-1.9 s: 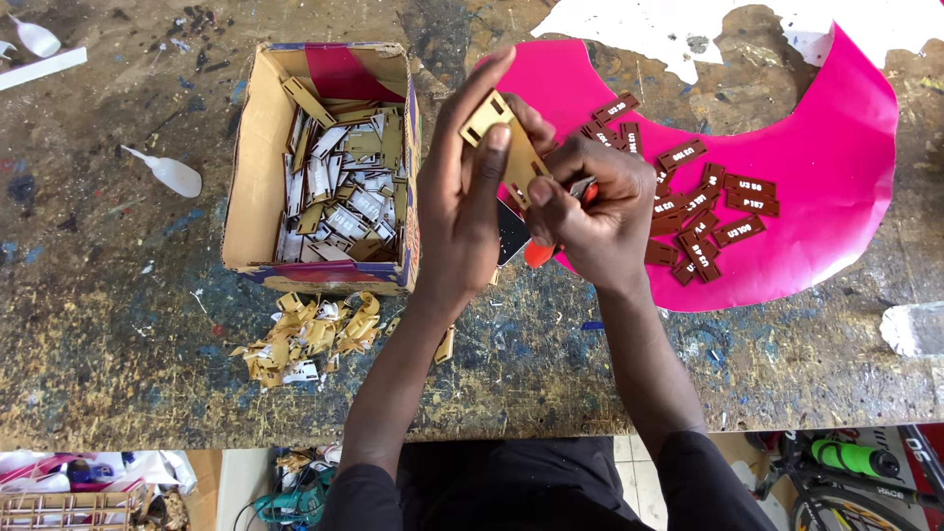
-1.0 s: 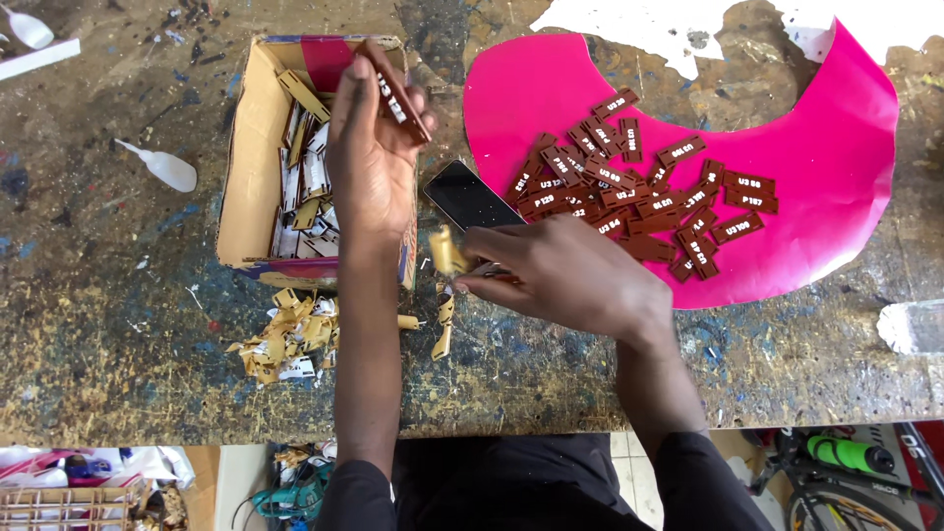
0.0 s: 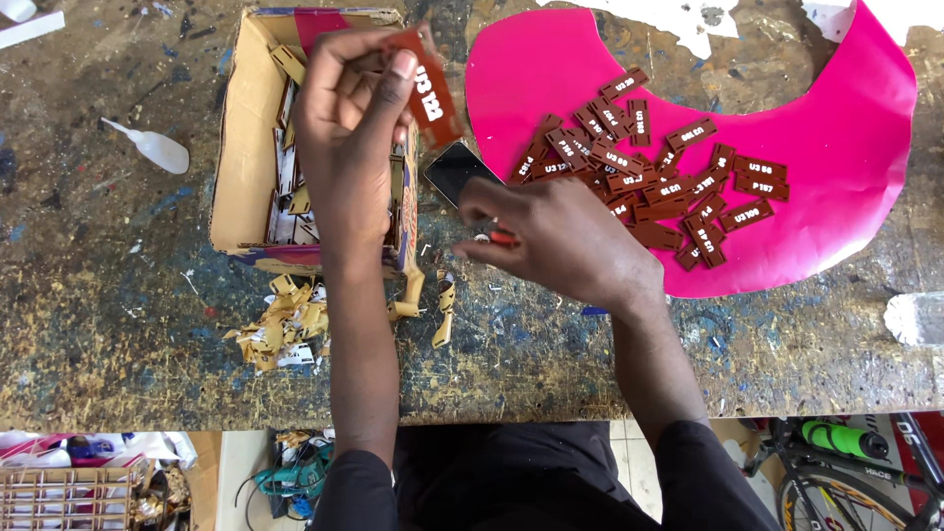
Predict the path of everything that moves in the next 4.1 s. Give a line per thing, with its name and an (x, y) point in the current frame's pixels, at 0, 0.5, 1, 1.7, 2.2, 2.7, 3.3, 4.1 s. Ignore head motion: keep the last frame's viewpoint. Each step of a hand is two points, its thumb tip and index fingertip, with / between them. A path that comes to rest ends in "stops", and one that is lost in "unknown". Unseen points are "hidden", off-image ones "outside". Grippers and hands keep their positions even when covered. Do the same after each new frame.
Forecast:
brown tag marked U3 122: (425, 89) (521, 110) (568, 153) (591, 187) hidden hidden hidden hidden
brown tag marked U3 61: hidden hidden hidden hidden (359, 154) (463, 76) (475, 82) (430, 46)
orange utility knife: (501, 237) (600, 136) hidden hidden hidden (571, 185) (570, 192) (564, 135)
tan backing paper strip: hidden hidden hidden hidden hidden (463, 76) (475, 82) (430, 46)
left hand: (408, 65)/(393, 48) (393, 94)/(392, 91) (360, 199)/(362, 200) (370, 196)/(373, 189) (329, 141)/(361, 150) (420, 121)/(418, 99) (506, 94)/(489, 76) (469, 79)/(473, 17)
right hand: (455, 259)/(473, 221) (535, 142)/(552, 140) (598, 151)/(635, 154) (579, 159)/(610, 158) (559, 163)/(588, 142) (508, 126)/(527, 89) (524, 109)/(534, 113) (531, 112)/(516, 125)

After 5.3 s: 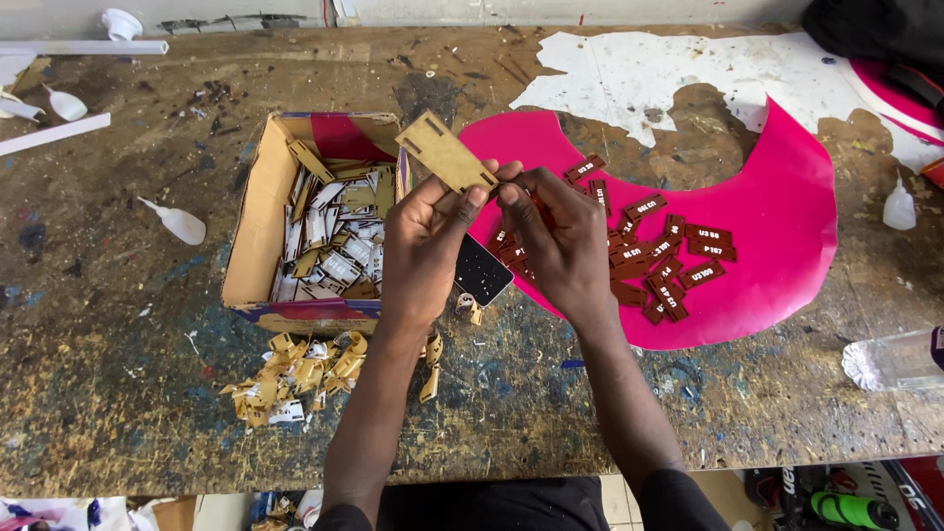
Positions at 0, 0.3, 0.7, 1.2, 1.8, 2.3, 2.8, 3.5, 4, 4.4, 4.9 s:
brown tag marked U3 61: (447, 155) (449, 158) (460, 166) (456, 174) (472, 171) (474, 168) (461, 187) (356, 172) (394, 155) (425, 143) (435, 154)
orange utility knife: (537, 211) (538, 207) (543, 199) (539, 215) (535, 213) (536, 247) (520, 274) (526, 287) (484, 302) (485, 297) (491, 285)
tan backing paper strip: (447, 155) (450, 158) (460, 166) (453, 174) (473, 171) (482, 175) (478, 220) (467, 302) (434, 294) (433, 278) (441, 271)
white backing paper strip: hidden hidden hidden hidden hidden hidden hidden (356, 163) (394, 155) (425, 143) (435, 154)
left hand: (491, 190)/(498, 157) (488, 190)/(496, 156) (502, 196)/(502, 154) (457, 180)/(445, 159) (481, 186)/(470, 156) (482, 180)/(479, 128) (436, 178)/(475, 159) (334, 149)/(374, 106) (403, 153)/(407, 120) (428, 173)/(424, 132) (440, 169)/(421, 142)
right hand: (504, 182)/(500, 214) (510, 184)/(503, 215) (510, 179)/(512, 204) (496, 195)/(499, 206) (505, 195)/(516, 213) (502, 212)/(511, 227) (487, 241)/(497, 249) (472, 306)/(532, 311) (438, 319)/(465, 309) (442, 318)/(447, 297) (440, 297)/(476, 293)

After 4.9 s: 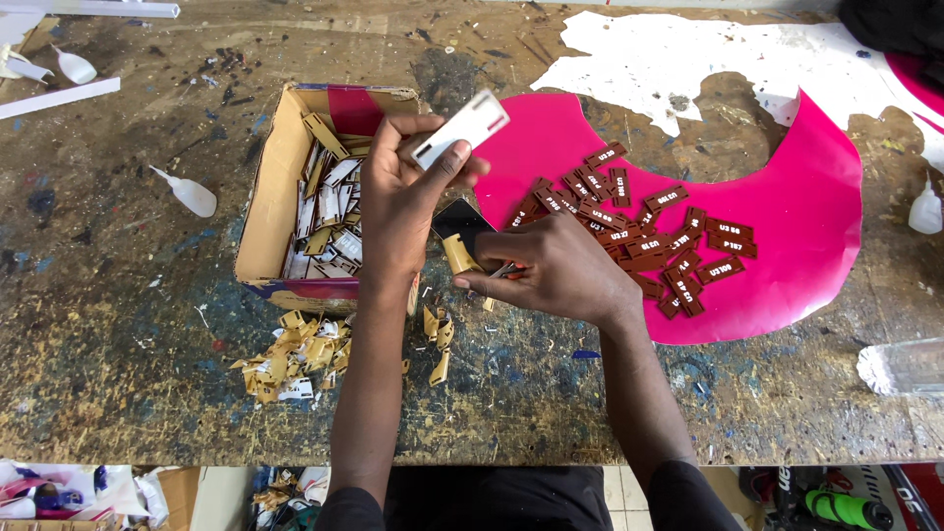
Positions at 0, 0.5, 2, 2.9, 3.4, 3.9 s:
brown tag marked U3 61: (459, 131) (455, 162) (475, 145) (475, 152) (479, 156) (489, 171)
orange utility knife: (510, 270) (516, 266) (572, 185) (578, 230) (575, 237) (576, 190)
tan backing paper strip: (459, 254) (441, 315) stops
white backing paper strip: (459, 131) (455, 162) (475, 145) (475, 152) (479, 156) (491, 171)
left hand: (464, 147)/(445, 118) (464, 164)/(450, 134) (487, 158)/(494, 139) (492, 167)/(502, 155) (498, 174)/(503, 163) (517, 178)/(519, 134)
right hand: (457, 280)/(495, 278) (470, 271)/(484, 259) (539, 161)/(527, 187) (531, 173)/(525, 201) (534, 167)/(527, 197) (543, 162)/(543, 188)

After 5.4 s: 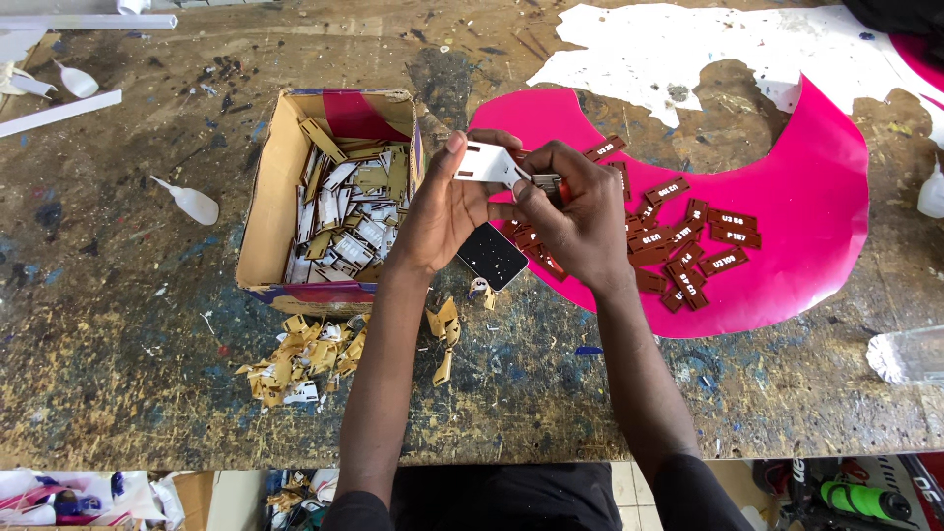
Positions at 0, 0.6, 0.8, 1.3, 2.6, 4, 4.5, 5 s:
brown tag marked U3 61: (490, 164) (504, 172) (503, 164) (423, 125) (484, 177) (484, 186) (489, 183) (491, 181)
orange utility knife: (562, 195) (554, 241) (556, 243) (520, 272) (502, 269) (499, 275) (510, 274) (502, 270)
white backing paper strip: (491, 165) (503, 184) (507, 197) (464, 335) stops
left hand: (456, 140)/(516, 138) (468, 150)/(527, 147) (472, 150)/(519, 136) (367, 118)/(443, 94) (429, 188)/(501, 148) (436, 219)/(501, 167) (443, 220)/(501, 169) (450, 217)/(508, 163)
right hand: (520, 181)/(522, 186) (526, 209)/(537, 214) (523, 226)/(539, 225) (470, 295)/(483, 283) (489, 197)/(483, 205) (486, 200)/(480, 214) (495, 200)/(484, 211) (492, 197)/(484, 202)

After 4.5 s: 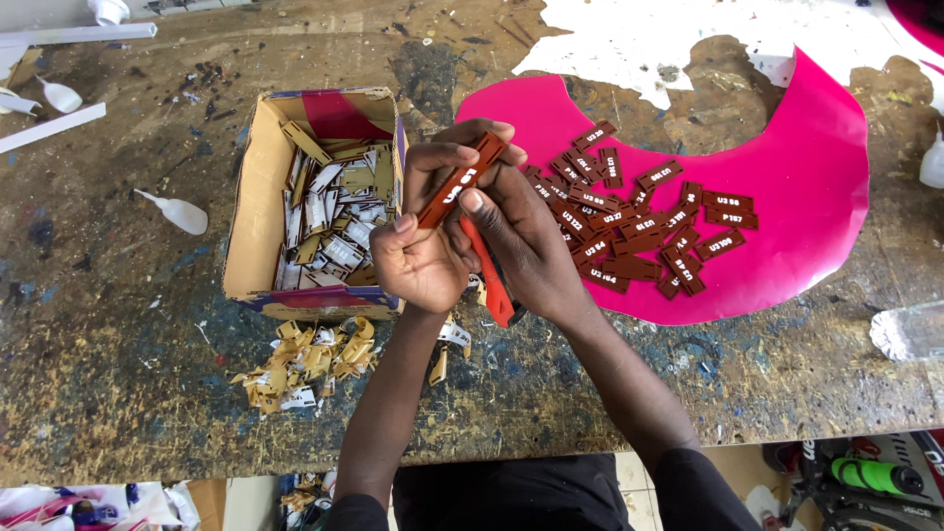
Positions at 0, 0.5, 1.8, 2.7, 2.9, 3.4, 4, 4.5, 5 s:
brown tag marked U3 61: (460, 180) (462, 178) (452, 171) (450, 171) (450, 169) (454, 173) (451, 193) (454, 185) (398, 166)
left hand: (415, 220)/(471, 165) (422, 217)/(478, 158) (399, 209)/(448, 137) (407, 213)/(467, 147) (411, 214)/(472, 146) (419, 217)/(486, 148) (416, 230)/(487, 162) (410, 221)/(472, 150) (353, 190)/(391, 130)
right hand: (467, 196)/(459, 209) (465, 194)/(459, 199) (464, 190)/(452, 157) (461, 184)/(443, 162) (459, 185)/(441, 163) (464, 179)/(453, 164) (465, 201)/(456, 162) (465, 201)/(455, 167) (448, 225)/(454, 191)

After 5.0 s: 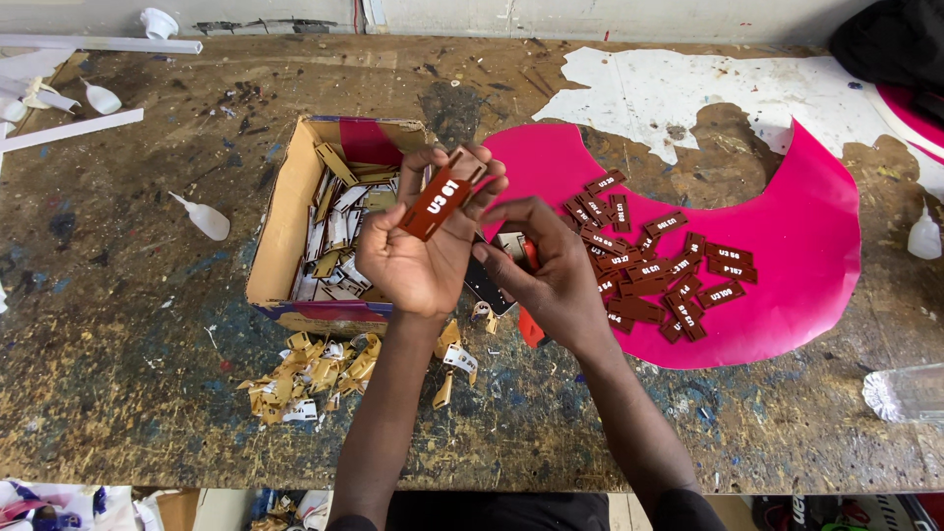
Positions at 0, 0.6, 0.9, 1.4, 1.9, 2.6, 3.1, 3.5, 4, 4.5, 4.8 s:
brown tag marked U3 61: (443, 195) (479, 216) (483, 215) (484, 215) (486, 217) (484, 219) (489, 222) (480, 220) (488, 226) stops
left hand: (399, 212)/(439, 163) (422, 178)/(516, 163) (445, 181)/(516, 167) (451, 188)/(515, 171) (459, 185)/(519, 168) (450, 192)/(514, 170) (461, 197)/(521, 174) (462, 198)/(516, 166) (471, 206)/(527, 182) (478, 205)/(526, 181) (478, 204)/(525, 181)
right hand: (478, 253)/(487, 222) (504, 226)/(489, 241) (499, 225)/(485, 236) (500, 224)/(486, 236) (501, 228)/(492, 240) (501, 226)/(489, 243) (504, 230)/(497, 243) (510, 226)/(500, 240) (515, 229)/(512, 242) (511, 224)/(500, 233) (519, 222)/(504, 209)

